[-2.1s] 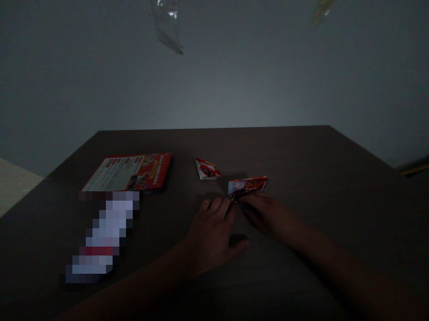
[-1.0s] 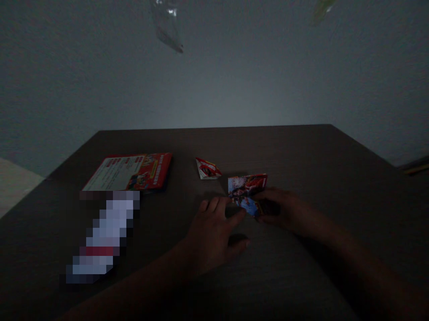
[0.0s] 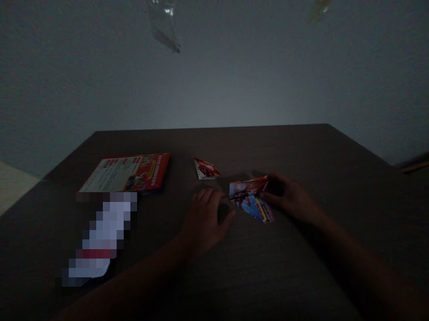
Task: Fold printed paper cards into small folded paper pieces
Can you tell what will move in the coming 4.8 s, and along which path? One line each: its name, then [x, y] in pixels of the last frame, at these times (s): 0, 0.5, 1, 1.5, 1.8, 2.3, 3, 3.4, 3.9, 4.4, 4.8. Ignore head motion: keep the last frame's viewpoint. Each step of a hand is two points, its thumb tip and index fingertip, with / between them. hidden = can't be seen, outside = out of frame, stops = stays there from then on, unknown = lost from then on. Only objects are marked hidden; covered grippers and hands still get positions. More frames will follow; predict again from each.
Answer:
blue and red printed paper card: [250, 196] [247, 200] [244, 206] [246, 221] [245, 222] [243, 215] [241, 205] [239, 203] stops
left hand: [232, 211]/[227, 200] [229, 207]/[229, 196] [222, 207]/[228, 197] [224, 209]/[228, 208] [225, 218]/[230, 218] [224, 227]/[227, 220] [227, 214]/[221, 215] [228, 213]/[219, 217] stops
right hand: [262, 194]/[261, 180] [256, 195]/[251, 193] [262, 203]/[255, 200] [261, 219]/[250, 216] [256, 222]/[247, 223] [258, 230]/[244, 221] [251, 215]/[248, 207] [250, 212]/[253, 211] [249, 208]/[256, 213] [251, 205]/[253, 191] [238, 228]/[233, 222]

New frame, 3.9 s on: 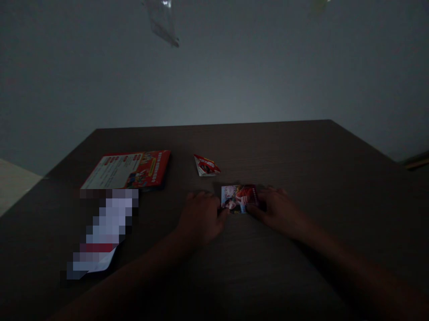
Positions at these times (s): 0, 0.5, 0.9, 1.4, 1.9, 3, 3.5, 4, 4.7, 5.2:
blue and red printed paper card: [239, 199] [239, 198] [238, 197] [239, 197] [239, 198] [238, 198] [235, 199] [235, 200] [243, 193] [242, 209]
left hand: [228, 210]/[218, 213] [229, 210]/[218, 215] [228, 209]/[218, 214] [229, 208]/[218, 214] [228, 209]/[219, 214] [228, 210]/[218, 215] [223, 213]/[217, 213] [218, 213]/[216, 203] [227, 210]/[229, 207] [225, 211]/[234, 206]
right hand: [249, 205]/[256, 209] [251, 202]/[253, 188] [238, 224]/[233, 218] [237, 224]/[235, 222] [249, 222]/[249, 224] [242, 210]/[246, 212] [242, 210]/[247, 212] [243, 210]/[255, 206] [251, 200]/[252, 181] [253, 216]/[243, 212]

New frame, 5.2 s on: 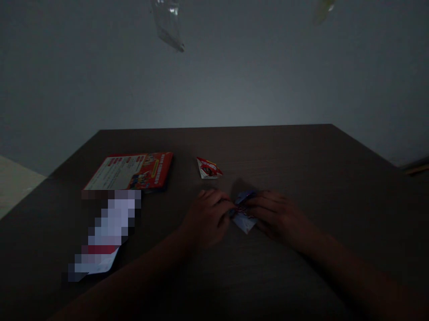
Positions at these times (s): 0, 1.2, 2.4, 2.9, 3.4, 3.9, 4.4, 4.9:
blue and red printed paper card: [244, 212] [242, 196] [247, 192] stops
left hand: [227, 214]/[236, 209] [227, 214]/[228, 214] [241, 226]/[247, 213] [245, 229]/[246, 210] [242, 228]/[241, 210] [242, 227]/[238, 209] [241, 227]/[235, 209] [242, 226]/[234, 208]
right hand: [254, 219]/[245, 216] [247, 222]/[240, 218] [252, 204]/[253, 213] [251, 203]/[256, 212] [252, 202]/[255, 210] stops

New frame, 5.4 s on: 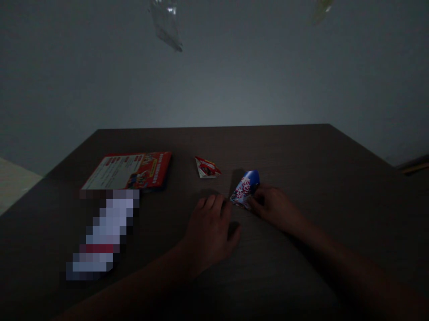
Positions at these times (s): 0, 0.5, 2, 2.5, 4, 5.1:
blue and red printed paper card: [245, 189] [246, 189] [246, 189] [245, 189] [247, 191] [249, 227]
right hand: [251, 199]/[255, 207] [251, 199]/[255, 208] [250, 199]/[256, 207] [250, 199]/[256, 208] [256, 211]/[259, 206] [261, 205]/[259, 195]

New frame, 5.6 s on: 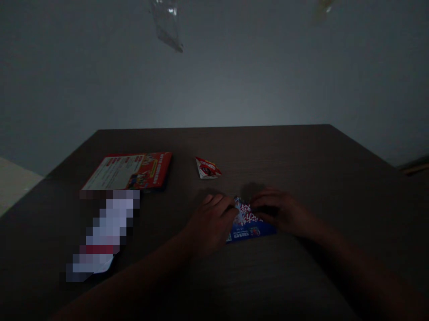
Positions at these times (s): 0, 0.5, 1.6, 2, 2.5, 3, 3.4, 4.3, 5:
left hand: [234, 219]/[240, 215] [244, 242]/[242, 215] [243, 234]/[240, 224] [240, 225]/[238, 224] [239, 221]/[235, 222] [242, 220]/[236, 220] [241, 218]/[231, 218] [234, 218]/[221, 218] [219, 219]/[210, 223]
right hand: [256, 213]/[250, 212] [260, 241]/[247, 214] [261, 229]/[249, 221] [255, 223]/[250, 224] [252, 221]/[250, 221] [247, 220]/[249, 219] [245, 218]/[249, 218] [250, 216]/[256, 216] [262, 217]/[263, 213]

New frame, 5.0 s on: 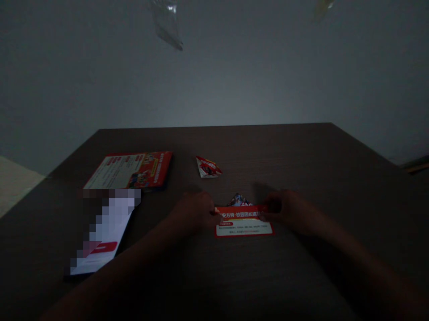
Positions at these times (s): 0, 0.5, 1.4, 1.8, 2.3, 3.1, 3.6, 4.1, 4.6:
blue and red printed paper card: [242, 218] [241, 218] [244, 218] [247, 217] [248, 215] [250, 214] [248, 199] [254, 204] [255, 223]
left hand: [220, 218]/[211, 222] [214, 219]/[206, 225] [235, 218]/[233, 213] [251, 247]/[245, 217] [239, 222]/[242, 214] [236, 218]/[242, 213] [236, 216]/[242, 205] [228, 212]/[242, 194] [243, 231]/[246, 227]
right hand: [262, 216]/[264, 212] [270, 216]/[267, 211] [263, 208]/[263, 211] [263, 207]/[262, 204] [264, 208]/[262, 203] [258, 214]/[253, 208] [265, 200]/[262, 197] [271, 187]/[267, 180] [256, 205]/[245, 187]

